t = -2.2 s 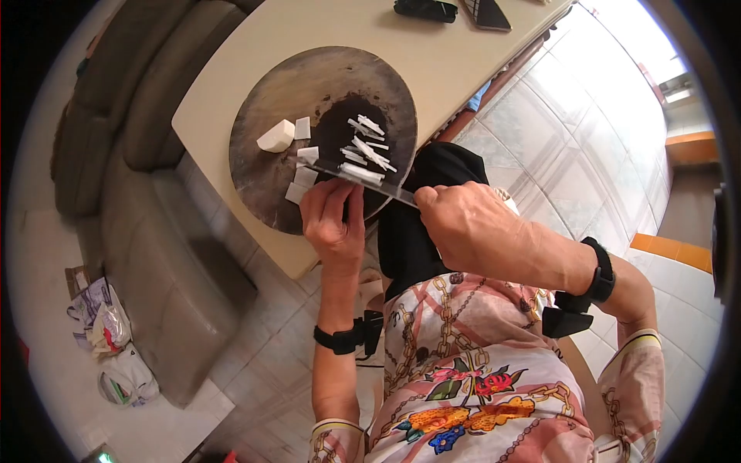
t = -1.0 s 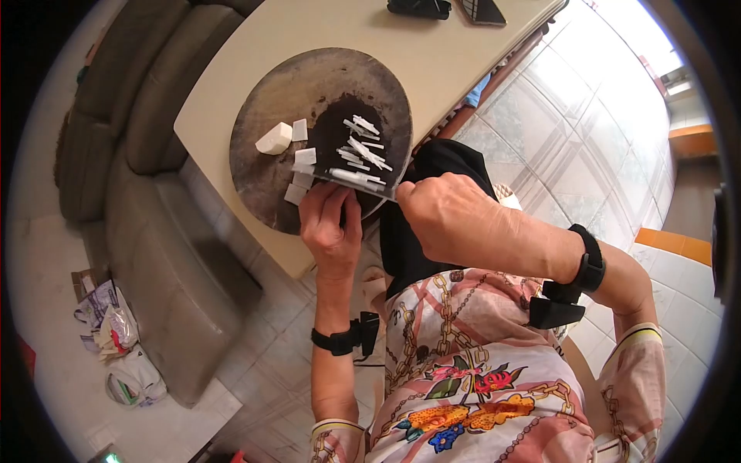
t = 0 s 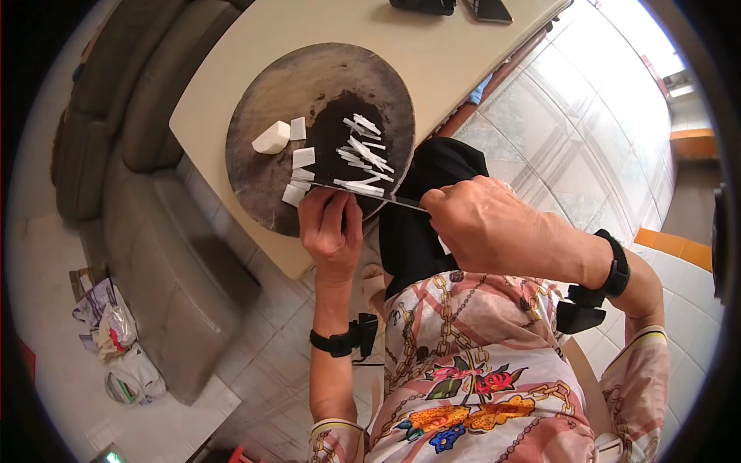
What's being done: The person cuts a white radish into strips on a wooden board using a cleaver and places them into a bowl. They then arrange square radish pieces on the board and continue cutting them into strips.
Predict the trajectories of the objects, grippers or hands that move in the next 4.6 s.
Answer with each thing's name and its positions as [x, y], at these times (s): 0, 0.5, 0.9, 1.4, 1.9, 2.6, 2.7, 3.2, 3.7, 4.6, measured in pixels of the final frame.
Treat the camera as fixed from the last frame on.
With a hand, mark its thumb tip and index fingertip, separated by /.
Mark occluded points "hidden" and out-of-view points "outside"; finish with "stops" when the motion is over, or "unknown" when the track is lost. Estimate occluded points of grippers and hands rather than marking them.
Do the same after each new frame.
steel cleaver with black handle: [376, 197] [370, 189] [379, 191] [361, 183] [375, 184] [373, 190] [371, 195] [369, 189] [370, 194] [365, 189]
right hand: [453, 225]/[454, 219] [439, 222]/[437, 211] [443, 225]/[454, 217] [424, 217]/[437, 211] [436, 224]/[451, 218] [434, 233]/[446, 226] [432, 235]/[444, 228] [434, 231]/[442, 224] [440, 239]/[442, 226] [429, 232]/[441, 226]

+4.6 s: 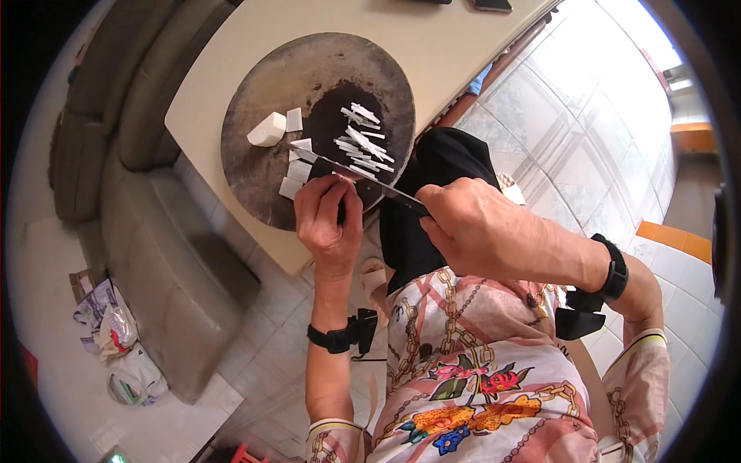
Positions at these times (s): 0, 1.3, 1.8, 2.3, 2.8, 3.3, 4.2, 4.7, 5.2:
steel cleaver with black handle: [365, 179] [355, 175] [364, 130] [364, 146] [423, 170] [436, 104] [427, 180] [512, 217] [471, 205]
bunch of white radish strips: [362, 140] [362, 140] [362, 140] [362, 140] [362, 140] [362, 140] [373, 155] [477, 195] [430, 194]
left hand: [348, 189]/[346, 183] [349, 190]/[345, 183] [294, 175]/[292, 160] [265, 179]/[318, 135] [287, 160]/[330, 122] [295, 207]/[307, 188] [340, 172]/[339, 146] [479, 196]/[460, 177] [421, 193]/[414, 183]
right hand: [432, 223]/[445, 216] [418, 213]/[429, 206] [415, 183]/[436, 200] [411, 187]/[420, 211] [477, 205]/[483, 228] [482, 141]/[496, 163] [470, 217]/[478, 235] [534, 250]/[540, 265] [482, 226]/[488, 236]

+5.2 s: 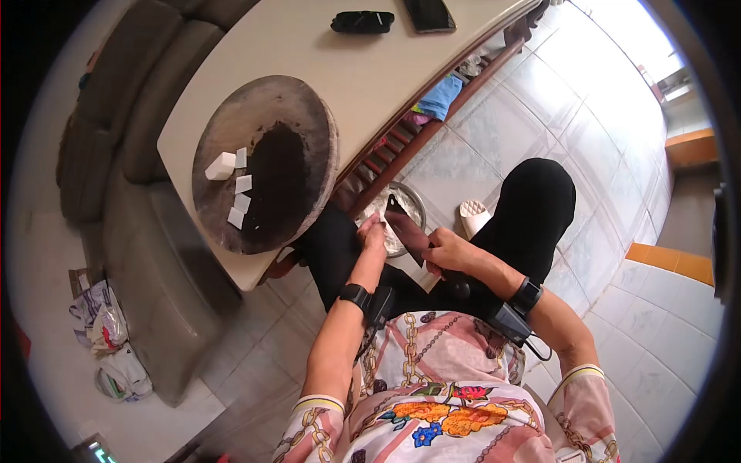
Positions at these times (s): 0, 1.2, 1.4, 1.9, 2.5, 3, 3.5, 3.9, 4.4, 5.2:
steel cleaver with black handle: [412, 234] [416, 213] [418, 208] [415, 207] [421, 190] [405, 133] [276, 86] [259, 83] stops
square white radish slice: [242, 203] [242, 203] [242, 203] [242, 203] [242, 203] hidden hidden hidden hidden [257, 206]
left hand: [381, 221]/[377, 210] [381, 225]/[375, 220] [380, 227]/[373, 220] [373, 227]/[374, 223] [379, 210]/[385, 198] [255, 188]/[227, 178] [250, 193]/[240, 181] [263, 191]/[256, 181] [271, 197]/[248, 177] [264, 211]/[238, 189]
right hand: [423, 255]/[430, 265] [419, 230]/[422, 238] [420, 227]/[425, 236] [417, 226]/[421, 236] [426, 209]/[429, 222] [422, 206]/[414, 196] [284, 130]/[288, 130] [261, 122]/[264, 111] [264, 117]/[265, 115] [263, 116]/[263, 115]

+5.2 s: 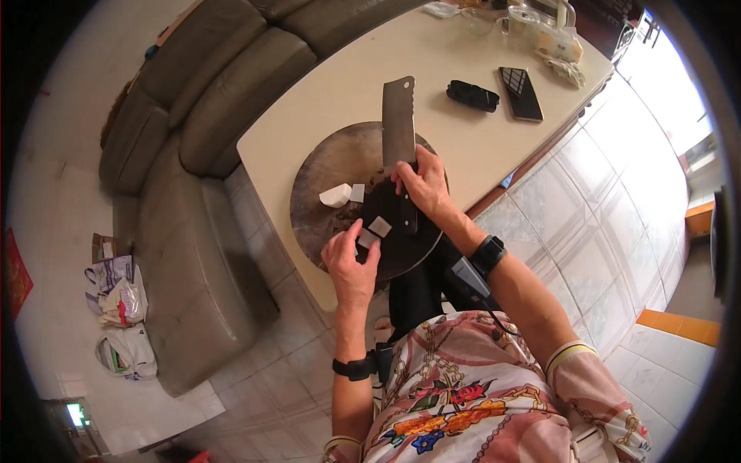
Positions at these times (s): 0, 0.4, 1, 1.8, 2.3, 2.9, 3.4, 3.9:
square white radish slice: [357, 192] [357, 192] [357, 192] [369, 195] [377, 197] [387, 211] [390, 214] [387, 217]
square white radish slice: hidden [350, 249] [364, 253] stops
left hand: [377, 245]/[360, 221] [363, 253]/[346, 229] [371, 259]/[359, 242] [358, 199]/[366, 180] [381, 204]/[376, 179] [393, 220]/[384, 195] [388, 227]/[382, 206] [343, 225]/[331, 208]

